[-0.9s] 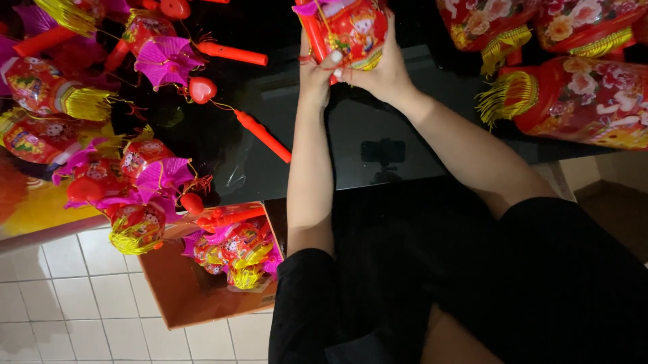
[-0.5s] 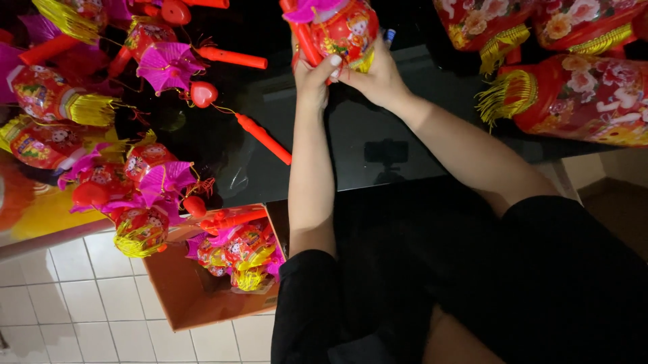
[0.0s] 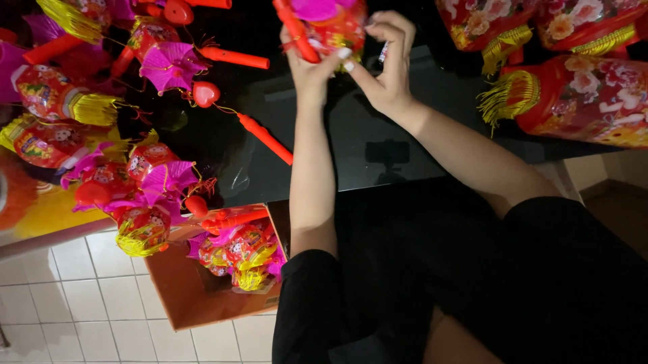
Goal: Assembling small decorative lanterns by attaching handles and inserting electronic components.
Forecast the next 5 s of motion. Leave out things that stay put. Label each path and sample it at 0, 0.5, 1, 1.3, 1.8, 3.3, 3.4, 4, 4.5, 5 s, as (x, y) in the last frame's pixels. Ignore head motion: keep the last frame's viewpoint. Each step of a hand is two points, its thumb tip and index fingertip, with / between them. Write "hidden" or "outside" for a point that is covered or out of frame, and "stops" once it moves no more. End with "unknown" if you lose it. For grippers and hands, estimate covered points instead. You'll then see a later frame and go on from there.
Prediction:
small red lantern with pink roof and red handle: (327, 22) (340, 26) (352, 40) (345, 34) (349, 46) (355, 32) (357, 30) (354, 22) (354, 23) (333, 25)
left hand: (345, 51)/(295, 16) (352, 52)/(293, 8) (341, 75)/(323, 15) (344, 67)/(309, 11) (295, 45)/(296, 41) (326, 25)/(327, 3) (326, 23)/(328, 1) (309, 16)/(321, 4) (358, 60)/(329, 27) (316, 51)/(313, 23)
right hand: (350, 59)/(367, 34) (374, 54)/(359, 49) (367, 58)/(388, 24) (340, 69)/(385, 11) (340, 84)/(375, 27) (333, 71)/(383, 22) (335, 69)/(385, 23) (346, 61)/outside (337, 74)/(380, 4) (351, 76)/(350, 74)

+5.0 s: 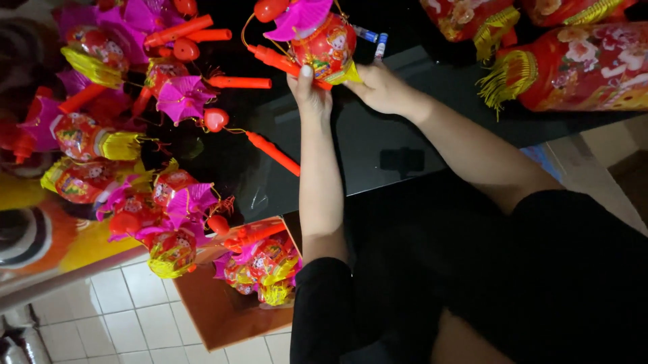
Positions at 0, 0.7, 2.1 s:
small red lantern with pink roof and red handle: (320, 42) (317, 42) (345, 41)
left hand: (307, 68)/(302, 44) (311, 69)/(299, 45) (345, 67)/(319, 71)
right hand: (343, 86)/(343, 85) (355, 86)/(345, 95) (344, 84)/(354, 17)

